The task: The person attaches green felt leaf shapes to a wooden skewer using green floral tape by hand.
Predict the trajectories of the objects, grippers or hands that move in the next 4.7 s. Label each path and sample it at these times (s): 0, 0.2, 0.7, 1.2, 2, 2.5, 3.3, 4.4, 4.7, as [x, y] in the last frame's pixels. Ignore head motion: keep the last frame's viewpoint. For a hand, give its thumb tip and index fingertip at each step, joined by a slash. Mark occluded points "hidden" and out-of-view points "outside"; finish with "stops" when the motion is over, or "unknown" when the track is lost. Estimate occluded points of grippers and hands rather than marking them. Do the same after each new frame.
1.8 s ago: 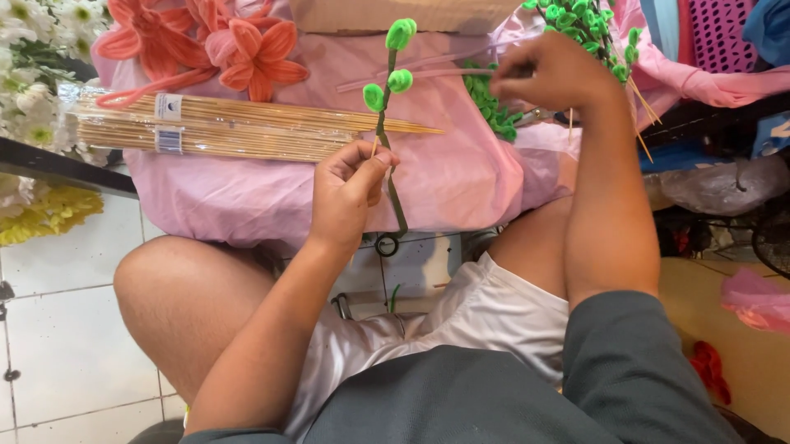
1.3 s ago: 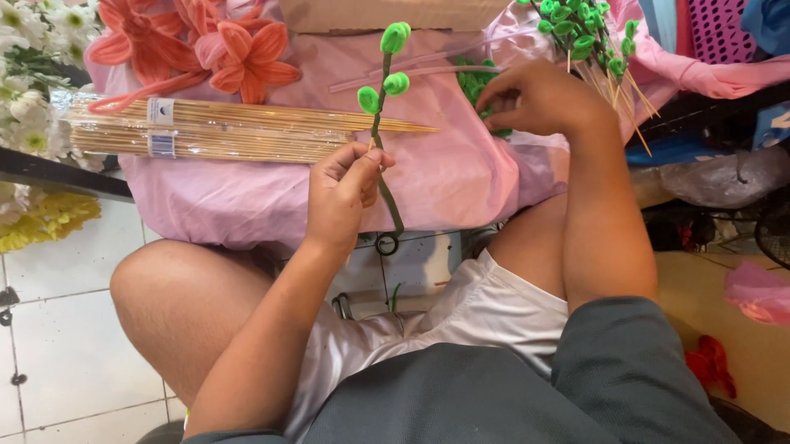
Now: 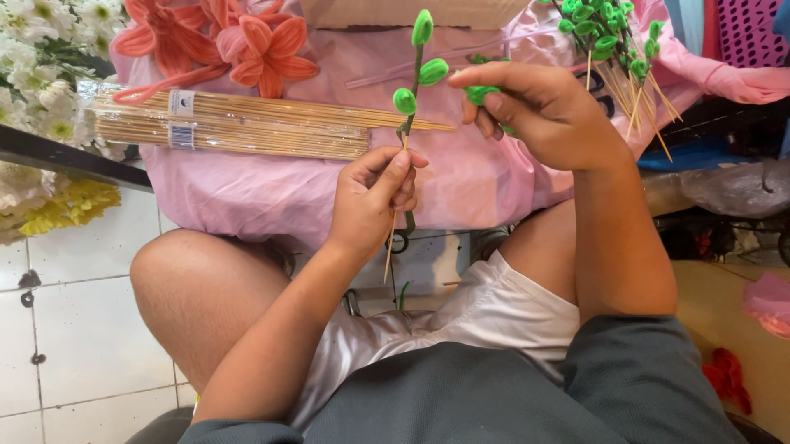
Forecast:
green floral tape strip with roll: [409, 220] [409, 220] [409, 222] [411, 221] [433, 202] [433, 198] [428, 204] stops
small green felt leaf: [479, 94] [463, 97] [461, 113] hidden hidden hidden hidden hidden hidden
left hand: [407, 156]/[423, 166] [405, 156]/[421, 165] [407, 157]/[422, 169] [405, 152]/[430, 161] [392, 148]/[409, 161] [409, 164]/[407, 159] [399, 157]/[415, 166] [409, 157]/[425, 164] [408, 153]/[426, 163]
right hand: [485, 102]/[454, 81] [480, 104]/[474, 103] [456, 112]/[459, 112] [420, 148]/[408, 133] [417, 133]/[409, 129] [416, 140]/[401, 134] [418, 137]/[409, 141] [416, 148]/[407, 145] [414, 145]/[409, 144]

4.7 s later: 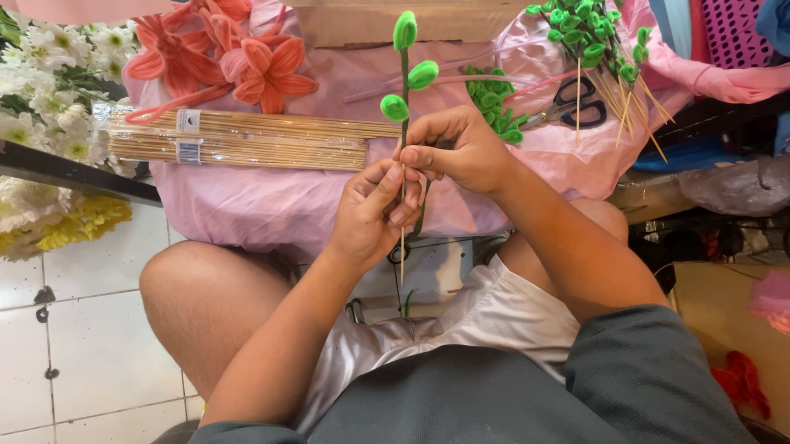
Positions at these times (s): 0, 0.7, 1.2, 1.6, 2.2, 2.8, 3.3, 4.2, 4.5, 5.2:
green floral tape strip with roll: [421, 212] [421, 210] [410, 205] [410, 204] [408, 205] [408, 205] [408, 211] [405, 227] [406, 226] [407, 218]
small green felt leaf: hidden hidden [425, 142] [421, 132] [437, 112] stops
green felt leaf: hidden hidden hidden hidden hidden hidden [461, 130] [435, 160] [433, 166] [422, 135]
left hand: [397, 164]/[415, 173] [403, 167]/[410, 163] [391, 161]/[388, 160] [390, 160]/[387, 159] [391, 163]/[388, 160] [393, 162]/[390, 160] [401, 168]/[398, 167] [418, 179]/[416, 163] [415, 175]/[419, 171] [395, 170]/[396, 155]
right hand: [402, 156]/[398, 155] [409, 150]/[403, 148] [431, 153]/[423, 143] [427, 133]/[420, 125] [531, 139]/[505, 140] [516, 96]/[500, 91] [463, 102]/[459, 107] [440, 163]/[413, 138] [430, 183]/[420, 167] [419, 138]/[420, 131]

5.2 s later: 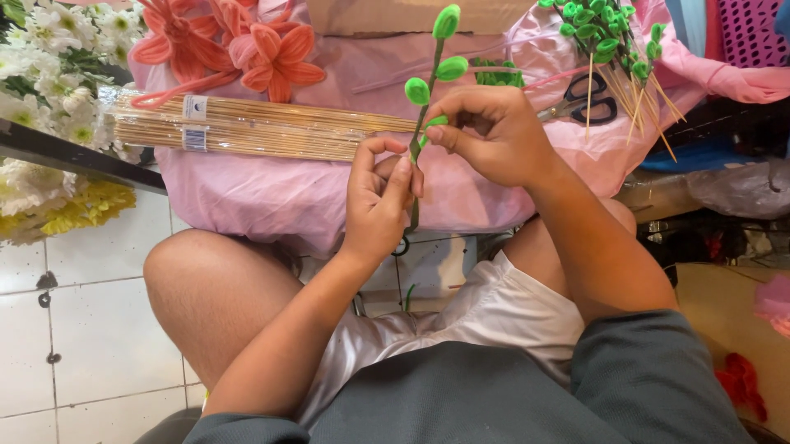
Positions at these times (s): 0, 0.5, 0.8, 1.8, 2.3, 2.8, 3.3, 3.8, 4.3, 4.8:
wooden skewer stem with green leaves: [415, 143] [412, 148] [414, 147] [400, 141] [398, 141] [394, 139] [399, 139] [397, 141] [410, 141] [417, 142]
green felt leaf: [432, 128] [423, 133] [424, 130] [412, 125] [407, 121] [402, 115] [384, 136] [393, 134] [402, 121] [422, 142]
left hand: [404, 163]/[405, 148] [398, 161]/[408, 151] [404, 159]/[412, 154] [396, 153]/[401, 150] [394, 149]/[399, 148] [400, 150]/[394, 146] [393, 152]/[399, 155] [389, 148]/[400, 150] [404, 153]/[408, 155] [412, 159]/[417, 161]
right hand: [429, 131]/[430, 123] [416, 136]/[418, 129] [421, 138]/[421, 117] [408, 146]/[411, 142] [406, 136]/[409, 130] [404, 136]/[406, 122] [405, 144]/[400, 128] [401, 152]/[398, 141] [418, 123]/[411, 115] [420, 129]/[421, 121]

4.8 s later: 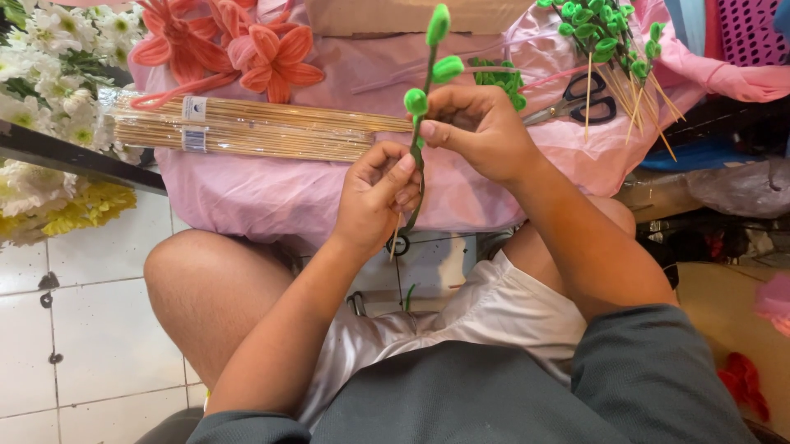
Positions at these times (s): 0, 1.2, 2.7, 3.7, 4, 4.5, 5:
wooden skewer stem with green leaves: [415, 141] [403, 138] [406, 140] [392, 140] [389, 138] [402, 142] [410, 148]
green floral tape strip with roll: [416, 210] [410, 207] [412, 209] [412, 199] [425, 202] [431, 205] [437, 207]
green felt leaf: [420, 141] [408, 131] [411, 126] [399, 119] [394, 117] [403, 120] [404, 140]
left hand: [410, 158]/[414, 160] [401, 151]/[410, 153] [403, 156]/[424, 152] [386, 145]/[410, 157] [385, 144]/[407, 159] [408, 152]/[423, 153] [407, 164]/[431, 182]
right hand: [418, 128]/[418, 119] [409, 131]/[413, 114] [412, 125]/[420, 113] [410, 139]/[410, 131] [410, 129]/[401, 124] [403, 133]/[398, 126] [392, 164]/[388, 165]

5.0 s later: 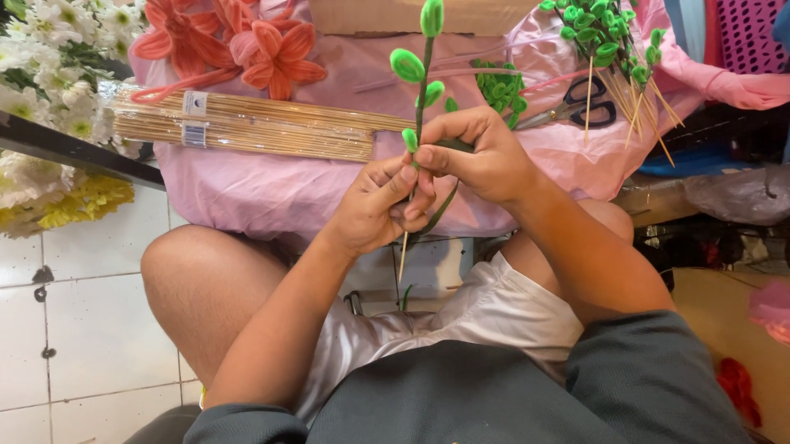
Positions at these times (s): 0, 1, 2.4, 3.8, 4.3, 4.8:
wooden skewer stem with green leaves: [415, 148] [419, 146] [426, 144] [429, 133] [415, 136] [402, 141]
green felt leaf: [410, 139] [414, 128] [420, 135] [429, 122] [412, 125] [424, 146]
left hand: [411, 164]/[435, 182] [408, 156]/[432, 165] [413, 169]/[426, 171] [415, 164]/[433, 175] [404, 143]/[394, 117] [413, 146]/[414, 138]
right hand: [397, 164]/[393, 164] [409, 153]/[407, 150] [423, 161]/[428, 168] [419, 157]/[426, 158] [408, 161]/[418, 168] [402, 170]/[404, 177]

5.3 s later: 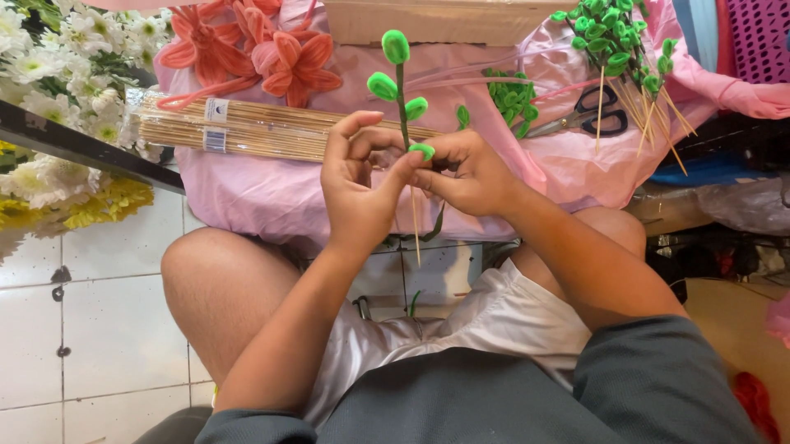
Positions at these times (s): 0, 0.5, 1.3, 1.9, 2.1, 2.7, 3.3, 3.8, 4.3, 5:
wooden skewer stem with green leaves: [406, 146] [408, 149] [423, 137] [413, 143] [414, 148] [403, 143] [400, 143] [414, 142] [423, 129] [418, 130]
green floral tape strip with roll: [439, 222] [438, 224] [442, 219] [441, 222] [438, 225] [440, 225] [438, 225] [438, 215] [434, 211] [426, 203]
green felt leaf: [421, 152] [425, 159] [413, 143] [401, 142] [419, 145] [417, 142] [416, 152] [426, 132] [421, 100] [440, 106]
left hand: [420, 152]/[378, 112] [413, 162]/[410, 155] [432, 162]/[419, 143] [399, 141]/[408, 139] [415, 141]/[417, 132] [414, 149]/[418, 140] [403, 142]/[417, 143] [411, 149]/[403, 130] [420, 159]/[425, 156] [411, 151]/[419, 155]
right hand: [406, 174]/[416, 185] [404, 179]/[418, 190] [420, 159]/[432, 162] [406, 168]/[422, 177] [403, 174]/[421, 182] [406, 173]/[420, 181] [394, 177]/[406, 181] [406, 163]/[418, 168] [420, 137]/[422, 144] [439, 115]/[438, 128]

